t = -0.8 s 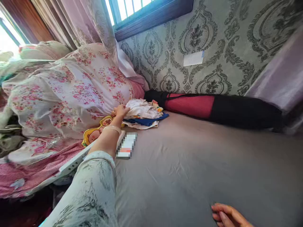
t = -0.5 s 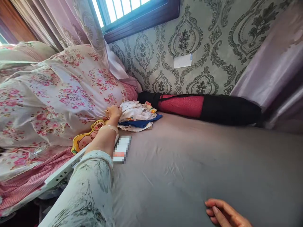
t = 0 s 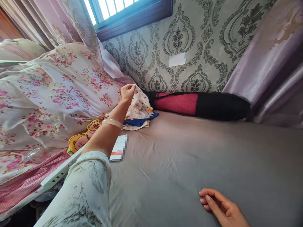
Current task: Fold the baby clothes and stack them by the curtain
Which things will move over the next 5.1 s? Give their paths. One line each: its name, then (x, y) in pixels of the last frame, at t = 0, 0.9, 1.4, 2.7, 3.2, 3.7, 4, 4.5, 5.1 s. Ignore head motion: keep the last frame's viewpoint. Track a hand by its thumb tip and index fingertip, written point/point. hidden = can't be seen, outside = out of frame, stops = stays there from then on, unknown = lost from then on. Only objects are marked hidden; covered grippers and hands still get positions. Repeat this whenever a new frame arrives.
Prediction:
white baby shirt with hippo print: (139, 103) (190, 133) (194, 135) (234, 198) (225, 199) (224, 195) (229, 196) (233, 198) (214, 159)
left hand: (135, 85)/(136, 86) (196, 112)/(196, 108) (202, 126)/(204, 117) (204, 157)/(200, 159) (200, 172)/(201, 162) (198, 170)/(197, 160) (207, 167)/(202, 161) (206, 160)/(198, 160) (191, 129)/(180, 127)
right hand: (204, 195)/(200, 197) (198, 173)/(195, 175) (183, 144)/(187, 145) (274, 187)/(262, 179) (250, 187)/(241, 178) (255, 176)/(245, 174) (268, 181)/(256, 180) (286, 198)/(272, 197) outside/(297, 164)

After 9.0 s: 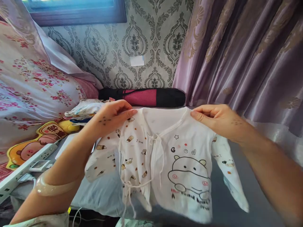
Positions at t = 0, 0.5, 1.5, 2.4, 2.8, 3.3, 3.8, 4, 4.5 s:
white baby shirt with hippo print: (165, 161) (160, 158) (160, 138) (160, 137) stops
left hand: (135, 113)/(132, 116) (147, 129)/(144, 132) (149, 116)/(147, 118) (150, 118)/(149, 117) (168, 123)/(170, 122) (174, 127)/(175, 124) (175, 126)/(175, 124) (176, 127)/(176, 123) (178, 129)/(176, 124)
right hand: (191, 114)/(187, 118) (173, 132)/(173, 135) (169, 120)/(171, 122) (173, 116)/(172, 121) (192, 134)/(194, 137) (193, 139)/(196, 140) (199, 126)/(198, 127) (200, 124)/(199, 124) (202, 129)/(202, 129)

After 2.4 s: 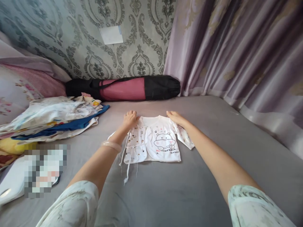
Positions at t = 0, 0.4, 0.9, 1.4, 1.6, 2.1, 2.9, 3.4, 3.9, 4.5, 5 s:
left hand: (139, 117)/(137, 115) (161, 122)/(163, 120) (170, 126)/(170, 122) (170, 125)/(170, 121) (172, 127)/(171, 121) (174, 128)/(171, 121) (173, 129)/(171, 121) (170, 134)/(167, 125) (135, 151)/(137, 139) (109, 142)/(105, 140) (115, 141)/(111, 143)
right hand: (167, 112)/(167, 118) (191, 134)/(194, 136) (193, 140)/(195, 140) (198, 123)/(197, 123) (200, 121)/(198, 120) (201, 126)/(202, 125) (181, 130)/(184, 124) (186, 128)/(186, 122) (152, 124)/(158, 117) (133, 126)/(134, 121) (135, 124)/(138, 118)

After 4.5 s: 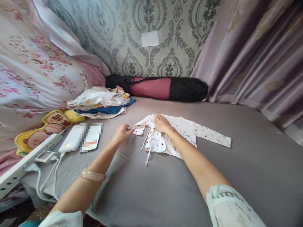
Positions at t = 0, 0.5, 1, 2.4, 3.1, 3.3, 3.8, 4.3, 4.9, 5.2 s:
left hand: (134, 129)/(130, 128) (138, 130)/(134, 131) (130, 119)/(133, 116) (130, 118)/(129, 116) (145, 118)/(146, 115) (155, 122)/(154, 117) (133, 120)/(132, 116) (146, 124)/(147, 122) (158, 147)/(159, 145) (162, 145)/(160, 145)

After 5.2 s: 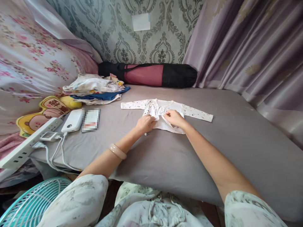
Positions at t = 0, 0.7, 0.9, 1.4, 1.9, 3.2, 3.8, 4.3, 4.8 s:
left hand: (156, 122)/(154, 123) (164, 124)/(164, 123) (170, 129)/(165, 125) (151, 123)/(150, 126) (145, 122)/(147, 119) (143, 125)/(147, 124) (148, 119)/(149, 118) (153, 122)/(151, 115) (156, 125)/(156, 123)
right hand: (164, 116)/(165, 119) (161, 115)/(161, 116) (160, 116)/(160, 118) (172, 116)/(168, 116) (173, 124)/(175, 117) (164, 102)/(161, 101) (155, 104)/(153, 103) (149, 106)/(151, 102) (158, 120)/(160, 118)

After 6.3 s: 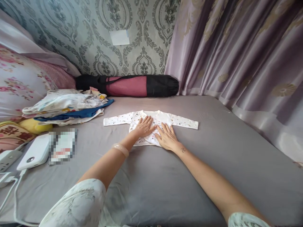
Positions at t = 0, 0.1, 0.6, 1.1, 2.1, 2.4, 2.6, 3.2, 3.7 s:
left hand: (156, 127)/(153, 119) (156, 126)/(153, 119) (155, 137)/(153, 126) (151, 138)/(152, 130) (150, 137)/(151, 127) (151, 138)/(151, 128) (151, 137)/(150, 128) (132, 139)/(128, 138) (131, 141)/(128, 143)
right hand: (155, 135)/(157, 126) (155, 134)/(157, 126) (159, 156)/(156, 145) (151, 116)/(150, 119) (138, 116)/(141, 111) (138, 116)/(141, 110) (143, 109)/(144, 106) (152, 136)/(153, 127) (149, 139)/(149, 130)

